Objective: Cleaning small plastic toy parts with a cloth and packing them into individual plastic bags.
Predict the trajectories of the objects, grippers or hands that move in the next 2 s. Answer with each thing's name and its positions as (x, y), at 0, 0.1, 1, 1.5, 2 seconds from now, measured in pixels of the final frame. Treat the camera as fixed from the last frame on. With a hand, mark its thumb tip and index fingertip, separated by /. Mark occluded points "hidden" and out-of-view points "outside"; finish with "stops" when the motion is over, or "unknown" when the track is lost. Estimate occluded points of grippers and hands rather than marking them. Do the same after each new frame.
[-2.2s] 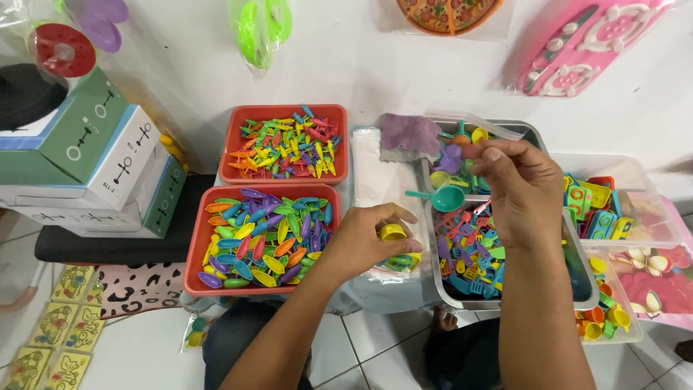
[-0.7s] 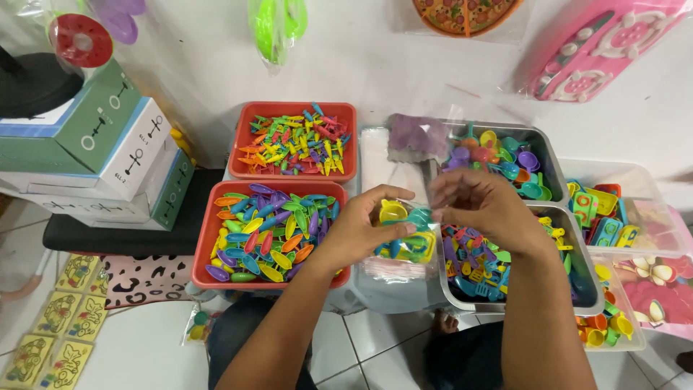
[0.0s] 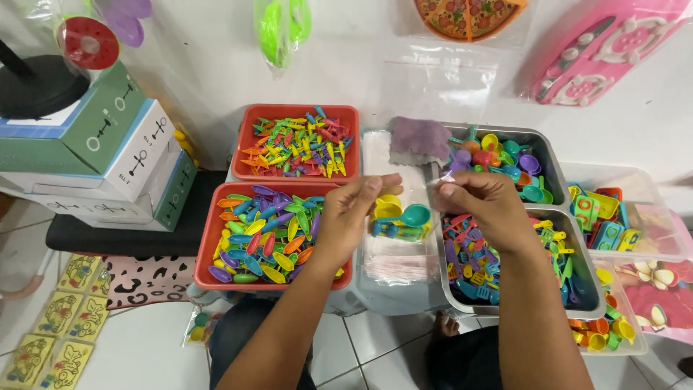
clear plastic bag of toy kitchen parts: (412, 190) (410, 179) (411, 198) (458, 235) (454, 298)
left hand: (376, 181)/(396, 177) (378, 180)/(390, 173) (390, 188)/(385, 188) (424, 246)/(417, 224) (459, 339)/(438, 287)
right hand: (445, 190)/(442, 184) (448, 189)/(447, 184) (446, 188)/(453, 177) (502, 198)/(499, 173) (460, 310)/(476, 277)

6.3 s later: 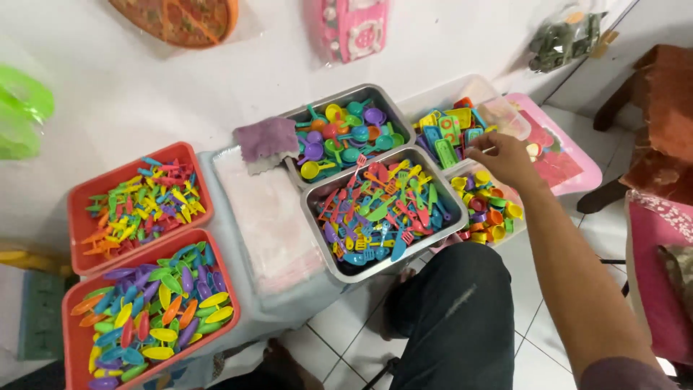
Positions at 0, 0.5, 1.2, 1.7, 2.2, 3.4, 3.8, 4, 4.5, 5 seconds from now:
purple and grey cleaning cloth: (266, 143) (266, 143) (266, 143) (217, 199) (244, 182) (183, 262) (192, 263) (169, 289) (152, 295) (149, 309)
blue toy stove with yellow burners: hidden hidden (430, 161) (157, 275) (157, 276) (192, 256) (193, 265) (209, 256) (172, 259) (156, 271)
right hand: (468, 157)/(471, 147) (431, 192)/(440, 185) (444, 161)/(437, 159) (249, 221)/(238, 196) (266, 190)/(275, 191) (240, 282)/(217, 255) (249, 287)/(230, 268) (234, 315)/(206, 288) (226, 323)/(195, 294) (227, 328)/(193, 300)

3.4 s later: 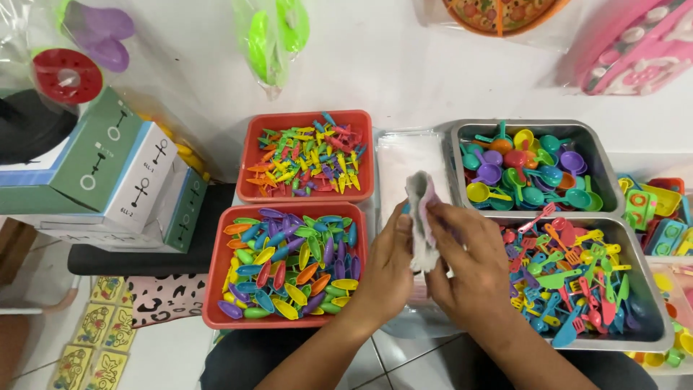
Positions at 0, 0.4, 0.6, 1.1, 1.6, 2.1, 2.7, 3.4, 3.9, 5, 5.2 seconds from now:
purple and grey cleaning cloth: (423, 220) (430, 223) (414, 247) (408, 251) (404, 266) (388, 270) (421, 233) (382, 269) (388, 262) (491, 233) (514, 214)
blue toy stove with yellow burners: (405, 210) (405, 220) (405, 213) (387, 206) (377, 216) (366, 216) (406, 257) (370, 216) (359, 230) (436, 248) (410, 218)
left hand: (403, 219)/(426, 194) (397, 218)/(427, 196) (379, 219)/(412, 202) (370, 218)/(395, 190) (351, 226)/(378, 195) (330, 225)/(356, 191) (389, 223)/(416, 255) (307, 197)/(375, 173) (329, 195)/(378, 189) (415, 223)/(447, 232) (392, 206)/(421, 195)
right hand: (435, 253)/(426, 217) (441, 262)/(432, 236) (418, 285)/(403, 247) (412, 291)/(394, 251) (411, 297)/(392, 257) (403, 307)/(375, 271) (437, 274)/(420, 213) (399, 296)/(377, 261) (415, 294)/(399, 240) (479, 212)/(490, 207) (508, 198)/(521, 182)

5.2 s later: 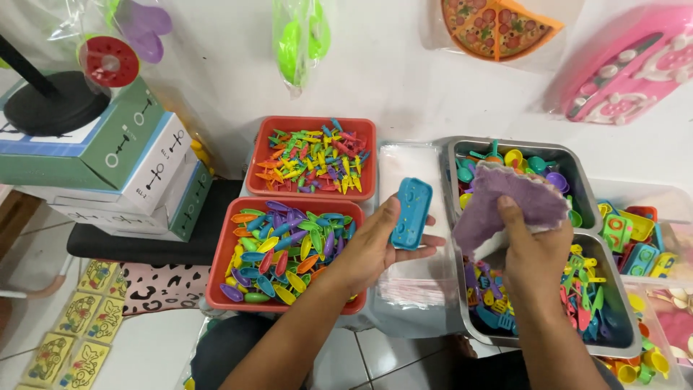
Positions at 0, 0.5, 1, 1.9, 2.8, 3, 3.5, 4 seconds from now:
purple and grey cleaning cloth: (507, 208) (441, 224) (444, 231) (441, 249) (450, 238) (452, 261) (447, 240) (452, 236)
blue toy stove with yellow burners: (410, 213) (419, 214) (429, 214) (430, 216) (432, 221) (438, 214) (428, 228) (426, 225)
left hand: (395, 200)/(421, 194) (406, 212)/(422, 194) (412, 216)/(432, 198) (408, 220)/(431, 201) (417, 226)/(434, 205) (430, 231)/(435, 191) (419, 221)/(446, 237) (418, 214)/(440, 235)
right hand: (501, 197)/(513, 183) (440, 230)/(418, 219) (443, 225)/(427, 217) (431, 229)/(419, 222) (441, 226)/(435, 215) (444, 228)/(449, 233) (442, 227)/(433, 212) (444, 219)/(442, 208)

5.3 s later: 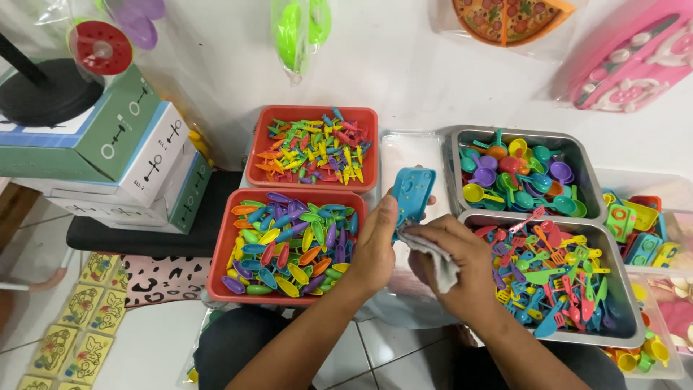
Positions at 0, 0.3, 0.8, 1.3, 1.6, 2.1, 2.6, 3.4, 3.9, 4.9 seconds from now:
purple and grey cleaning cloth: (433, 256) (428, 257) (436, 256) (452, 245) (439, 251) (443, 254) (455, 241) (456, 238) (419, 235) (411, 231)
blue toy stove with yellow burners: (412, 198) (415, 195) (411, 198) (416, 204) (426, 205) (424, 207) (425, 209) (416, 197) (392, 198) (388, 198)
left hand: (387, 200)/(421, 186) (395, 205)/(426, 179) (394, 203)/(418, 172) (394, 206)/(431, 186) (402, 212)/(432, 196) (406, 213)/(433, 202) (412, 213)/(430, 186) (422, 215)/(407, 172) (371, 196)/(396, 175) (360, 191)/(396, 167)
right hand: (421, 255)/(409, 229) (417, 252)/(415, 226) (433, 244)/(424, 228) (445, 244)/(441, 218) (434, 240)/(422, 220) (433, 233)/(419, 221) (449, 227)/(444, 212) (448, 230)/(442, 211) (401, 266)/(393, 231) (405, 273)/(392, 221)

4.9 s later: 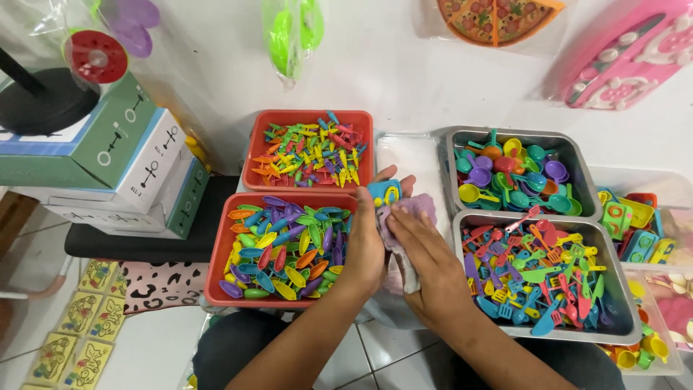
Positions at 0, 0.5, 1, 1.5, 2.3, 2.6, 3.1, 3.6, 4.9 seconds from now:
purple and grey cleaning cloth: (407, 233) (398, 237) (408, 233) (429, 222) (541, 199) (510, 227) (488, 227) (489, 228) (429, 247)
blue toy stove with yellow burners: (384, 199) (370, 200) (374, 211) (389, 211) (408, 212) (442, 224) (425, 232) (425, 232) hidden
left hand: (355, 193)/(391, 168) (347, 200)/(376, 171) (335, 188)/(379, 161) (371, 201)/(408, 187) (429, 221)/(422, 206) (501, 217)/(496, 191) unknown
right hand: (401, 274)/(387, 223) (384, 275)/(380, 234) (394, 262)/(392, 223) (400, 270)/(388, 220) (544, 188)/(535, 186) (522, 209)/(521, 195) (494, 208)/(490, 199) (493, 209)/(489, 199) (447, 237)/(453, 235)

